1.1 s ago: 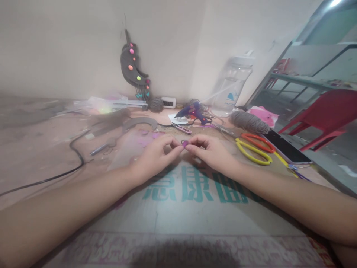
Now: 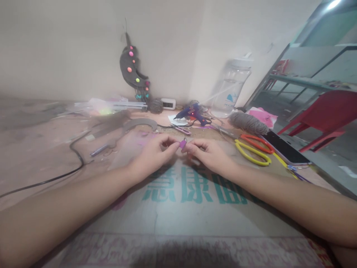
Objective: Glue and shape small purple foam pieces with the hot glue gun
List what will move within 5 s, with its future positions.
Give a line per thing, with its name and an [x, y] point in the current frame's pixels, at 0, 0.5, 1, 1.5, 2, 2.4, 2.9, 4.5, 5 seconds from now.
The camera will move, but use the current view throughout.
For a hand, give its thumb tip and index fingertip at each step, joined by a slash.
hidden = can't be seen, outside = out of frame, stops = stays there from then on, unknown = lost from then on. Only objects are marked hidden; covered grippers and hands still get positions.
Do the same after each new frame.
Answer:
small purple foam piece with gray yarn attached: [183, 144] [184, 145] [181, 142] [178, 139] stops
blue hot glue gun: [190, 112] [190, 112] [190, 112] [190, 112] [190, 111] [192, 111] [213, 112] hidden [216, 147]
right hand: [185, 145]/[185, 155] [185, 145]/[188, 150] [188, 144]/[184, 139] [211, 121]/[203, 119] [198, 119]/[199, 111] [193, 119]/[195, 116] [203, 124]/[201, 125] unknown

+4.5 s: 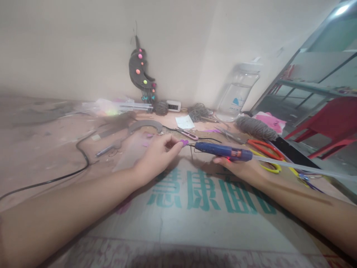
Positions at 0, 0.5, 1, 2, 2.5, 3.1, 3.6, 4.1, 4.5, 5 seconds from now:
small purple foam piece with gray yarn attached: [185, 143] [185, 143] [184, 143] [185, 145] [186, 146] [185, 146] [185, 144] [189, 149] [186, 146] [186, 144]
blue hot glue gun: hidden [223, 152] [223, 151] [224, 150] [223, 151] [223, 152] [225, 151] [206, 123] [198, 112] [199, 115]
left hand: [184, 142]/[181, 149] [184, 142]/[181, 149] [184, 142]/[181, 150] [184, 144]/[181, 150] [185, 144]/[182, 151] [185, 146]/[182, 153] [184, 143]/[182, 150] [189, 148]/[185, 154] [187, 145]/[183, 151] [186, 144]/[182, 150]

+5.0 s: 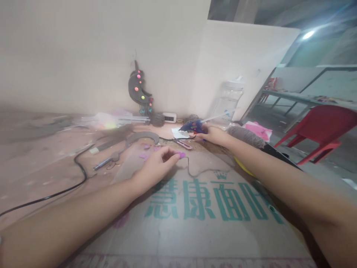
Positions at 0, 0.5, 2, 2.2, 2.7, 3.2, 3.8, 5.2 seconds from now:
small purple foam piece with gray yarn attached: [181, 155] [182, 156] [183, 158] [182, 154] [180, 153] [181, 156] [182, 157] [186, 166]
left hand: [182, 154]/[178, 160] [182, 155]/[179, 161] [183, 156]/[179, 161] [181, 154]/[178, 159] [180, 152]/[176, 159] [181, 156]/[177, 162] [182, 156]/[178, 162] [184, 165]/[183, 170]
right hand: [196, 135]/[199, 130] [196, 130]/[194, 131] [196, 132]/[196, 131] [196, 133]/[199, 137] [190, 157]/[185, 148] [191, 160]/[195, 153] [188, 166]/[186, 152] [190, 163]/[189, 166]

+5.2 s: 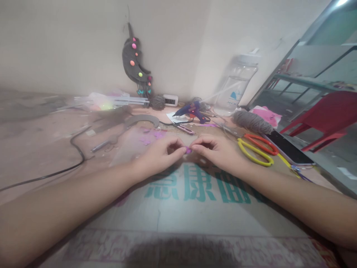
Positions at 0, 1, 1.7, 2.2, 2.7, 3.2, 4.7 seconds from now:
small purple foam piece with gray yarn attached: [188, 150] [187, 151] [183, 140] [189, 150] [184, 139] [186, 143] [188, 146]
left hand: [186, 149]/[184, 154] [185, 148]/[183, 155] [184, 136]/[177, 146] [188, 148]/[184, 154] [182, 138]/[182, 145] [187, 143]/[184, 152] [185, 144]/[186, 145]
right hand: [192, 147]/[190, 151] [191, 148]/[192, 154] [189, 147]/[186, 148] [191, 141]/[189, 147] [187, 146]/[185, 145] [190, 140]/[192, 150] [191, 145]/[191, 149]

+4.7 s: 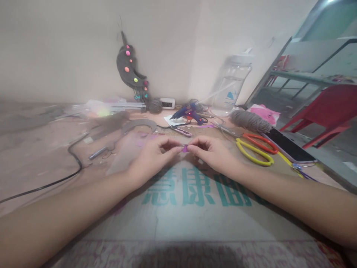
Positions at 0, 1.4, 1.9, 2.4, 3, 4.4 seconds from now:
left hand: [181, 147]/[183, 148] [184, 151]/[181, 157] [184, 150]/[185, 156] [184, 150]/[181, 161] stops
right hand: [188, 147]/[188, 152] [185, 147]/[184, 149] [186, 146]/[186, 149] [185, 145]/[186, 149] [185, 146]/[187, 152] [190, 139]/[189, 148]

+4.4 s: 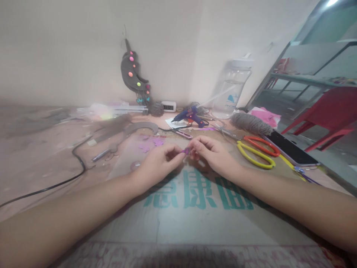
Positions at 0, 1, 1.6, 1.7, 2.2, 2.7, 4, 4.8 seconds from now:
small pink thread snips: [182, 134] [182, 134] [182, 134] [182, 134] [182, 134] [182, 134] [184, 134] [192, 139]
right hand: [191, 142]/[190, 151] [190, 143]/[191, 149] [187, 150]/[189, 156] [189, 146]/[189, 154] [188, 149]/[189, 155] [186, 151]/[187, 154] [190, 145]/[186, 143] [201, 139]/[191, 134]

